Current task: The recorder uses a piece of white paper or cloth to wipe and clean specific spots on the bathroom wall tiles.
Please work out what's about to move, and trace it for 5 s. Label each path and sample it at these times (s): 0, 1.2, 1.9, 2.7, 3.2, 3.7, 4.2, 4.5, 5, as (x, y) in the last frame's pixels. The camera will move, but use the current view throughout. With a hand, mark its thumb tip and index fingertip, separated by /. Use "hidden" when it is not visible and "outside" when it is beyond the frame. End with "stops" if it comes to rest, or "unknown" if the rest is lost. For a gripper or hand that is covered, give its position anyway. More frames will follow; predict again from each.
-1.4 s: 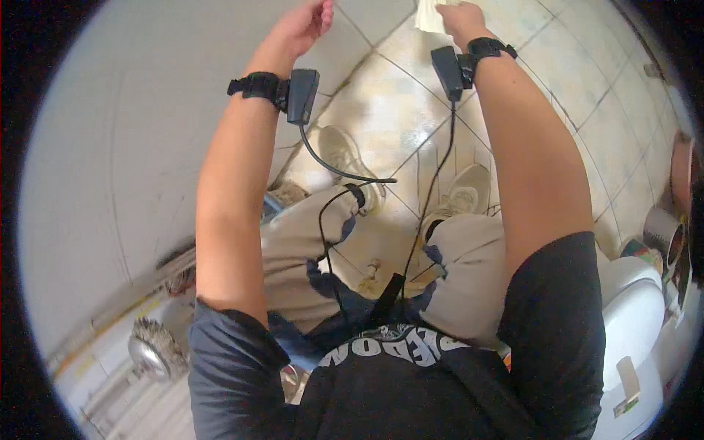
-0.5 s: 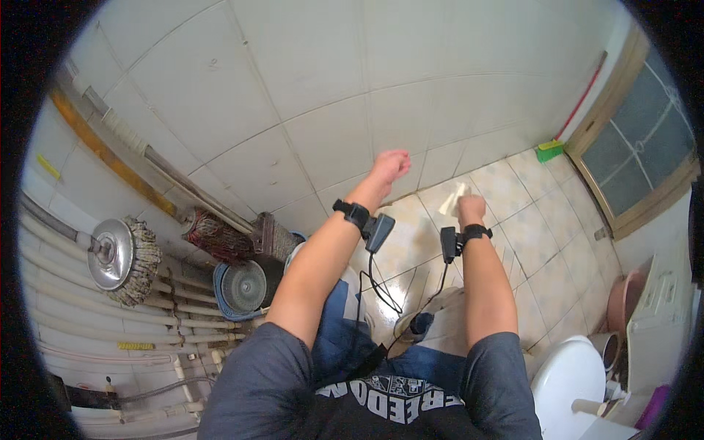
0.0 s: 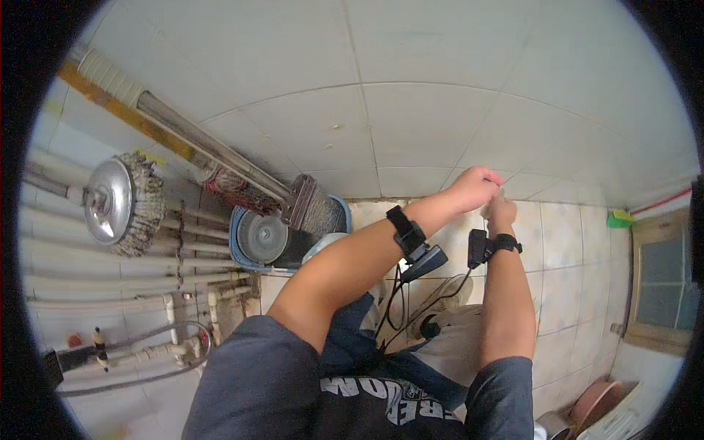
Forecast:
white paper tissue: (502, 192) (495, 223) (479, 152) (428, 145) (424, 151) (426, 145) (421, 165) (424, 164) (436, 147)
left hand: (497, 188)/(500, 183) (477, 178)/(483, 181) (435, 177)/(437, 180) (392, 128)/(401, 125) (397, 130)/(406, 127) (393, 120)/(402, 117) (400, 135)/(408, 133) (407, 154)/(413, 162) (421, 155)/(430, 146)
right hand: (489, 195)/(493, 200) (500, 219)/(503, 225) (485, 157)/(492, 149) (444, 151)/(440, 141) (436, 143)/(438, 144) (438, 151)/(437, 139) (435, 160)/(442, 153) (434, 160)/(432, 149) (451, 165)/(448, 154)

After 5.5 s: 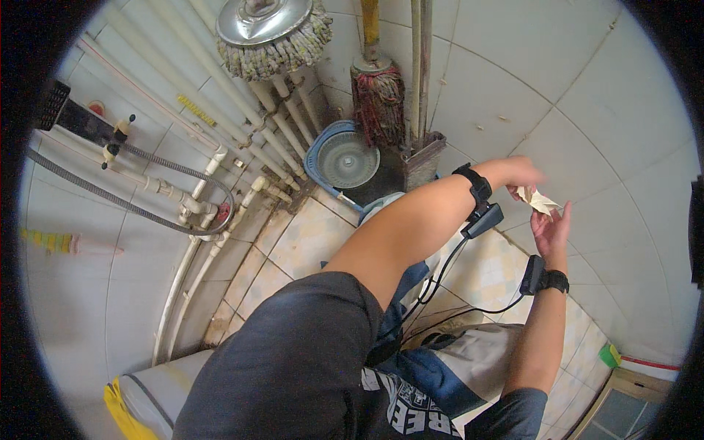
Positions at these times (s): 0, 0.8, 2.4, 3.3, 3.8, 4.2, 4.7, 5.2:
white paper tissue: (540, 202) (537, 201) (529, 178) (544, 164) (530, 175) (553, 155) (535, 126) (520, 174)
left hand: (537, 185)/(533, 193) (532, 209)/(529, 202) (527, 186)/(526, 175) (537, 166)/(535, 162) (528, 171)/(524, 168) (539, 149)/(537, 142) (532, 139)/(530, 131) (522, 173)/(518, 168)
right hand: (565, 202)/(545, 201) (541, 201)/(532, 198) (535, 202)/(524, 203) (535, 220)/(529, 218) (534, 222)/(528, 220) (531, 221)/(525, 220) (523, 185)/(517, 187) (550, 229)/(546, 224)

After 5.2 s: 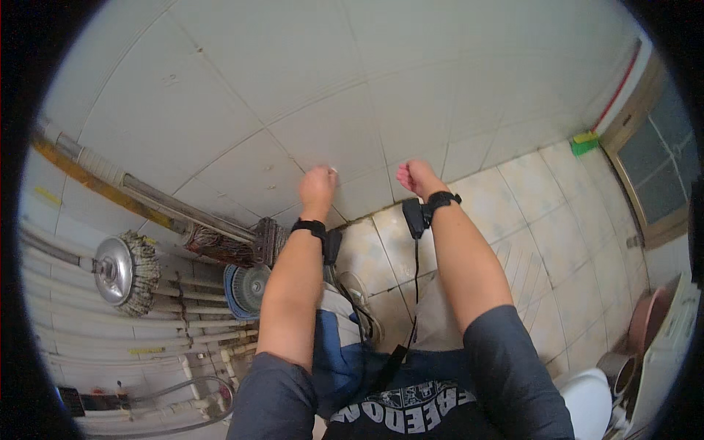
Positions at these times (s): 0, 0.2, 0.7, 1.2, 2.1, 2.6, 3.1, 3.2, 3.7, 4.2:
white paper tissue: (333, 170) (342, 150) (257, 79) (307, 86) (301, 95) (298, 129) (314, 142) (321, 145) (357, 162) (368, 166)
left hand: (332, 168)/(328, 169) (341, 155)/(335, 154) (267, 92)/(261, 84) (307, 95)/(303, 89) (295, 108)/(294, 104) (299, 135)/(297, 132) (315, 148)/(313, 149) (319, 153)/(317, 154) (353, 165)/(353, 163) (364, 163)/(362, 164)
right hand: (405, 162)/(398, 164) (408, 166)/(401, 168) (403, 171)/(397, 174) (408, 174)/(402, 177) (404, 174)/(398, 177) (401, 170)/(396, 174) (408, 169)/(403, 172) (406, 168)/(402, 171) (402, 169)/(399, 170) (376, 165)/(370, 160)

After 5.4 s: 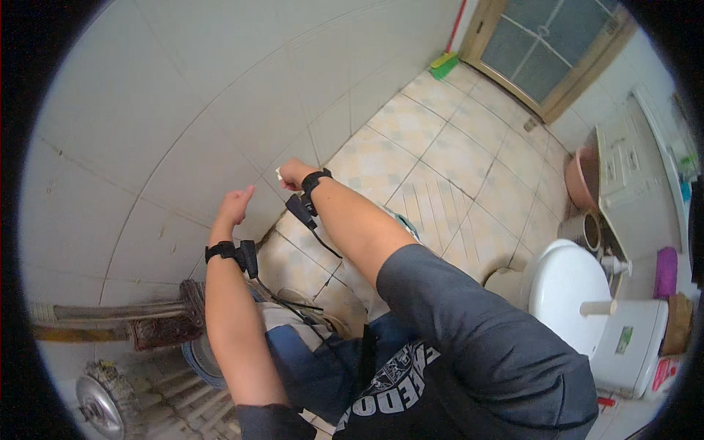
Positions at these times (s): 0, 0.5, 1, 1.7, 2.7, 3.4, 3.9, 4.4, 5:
white paper tissue: (279, 174) (273, 174) (266, 174) (271, 163) (271, 183) (256, 180) (258, 184) (270, 163) (333, 126)
left hand: (252, 186)/(245, 204) (241, 210)/(237, 224) (248, 218)/(247, 214) (269, 161)/(266, 167) (266, 179)/(268, 182) (263, 172)/(267, 177) (254, 181)/(253, 188) (259, 173)/(260, 176) (281, 196)/(273, 202)
right hand: (281, 173)/(281, 181) (273, 179)/(275, 181) (265, 173)/(272, 182) (267, 157)/(268, 165) (267, 175)/(270, 181) (263, 174)/(259, 186) (256, 180)/(254, 184) (269, 164)/(268, 168) (334, 129)/(329, 129)

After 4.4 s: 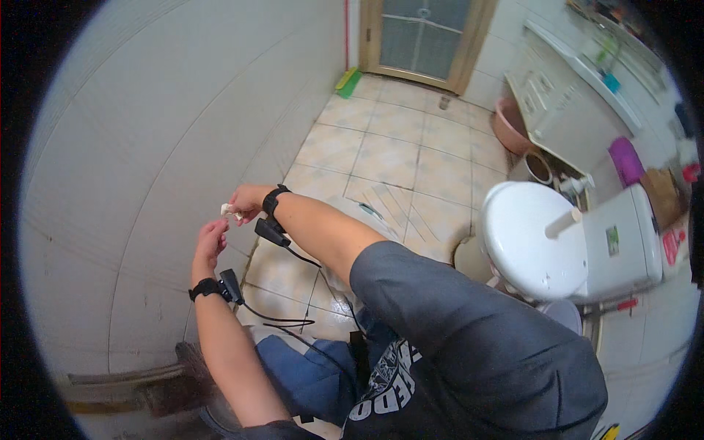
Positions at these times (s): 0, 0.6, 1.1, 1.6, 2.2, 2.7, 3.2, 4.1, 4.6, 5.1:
white paper tissue: (230, 210) (277, 162) (283, 186) (301, 176) (374, 102) (388, 77) (425, 82) (435, 112) (446, 82) hidden
left hand: (223, 221)/(225, 224) (249, 238)/(244, 245) (255, 231)/(247, 233) (267, 181)/(264, 184) (372, 98)/(371, 104) (384, 72)/(379, 76) (427, 82)/(424, 83) (430, 108)/(428, 109) (446, 81)/(445, 83) (476, 51)/(473, 53)
right hand: (230, 211)/(230, 215) (277, 163)/(273, 165) (279, 185)/(279, 188) (308, 170)/(298, 174) (380, 101)/(369, 101) (433, 95)/(429, 95) (447, 110)/(443, 110) (445, 110)/(440, 113) (445, 108)/(442, 113) (454, 125)/(453, 130)

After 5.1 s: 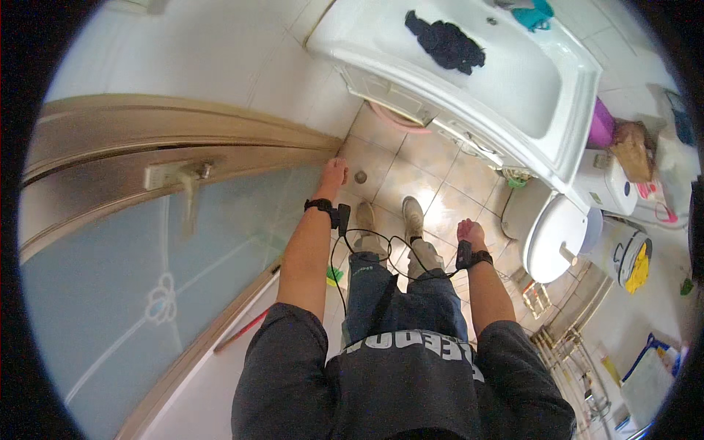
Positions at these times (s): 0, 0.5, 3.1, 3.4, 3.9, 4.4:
small clear glass cup: (361, 176) (361, 176) (512, 286) (545, 313) (560, 362) hidden
left hand: (349, 160)/(349, 162) (359, 164)/(359, 169) (502, 287)/(512, 272) (539, 312)/(554, 302) (557, 356)/(563, 353) (532, 392)/(534, 393)
right hand: (448, 232)/(446, 228) (449, 235)/(447, 233) (475, 338)/(473, 338) (486, 351)/(485, 350) (483, 372)/(481, 370) (492, 384)/(491, 381)

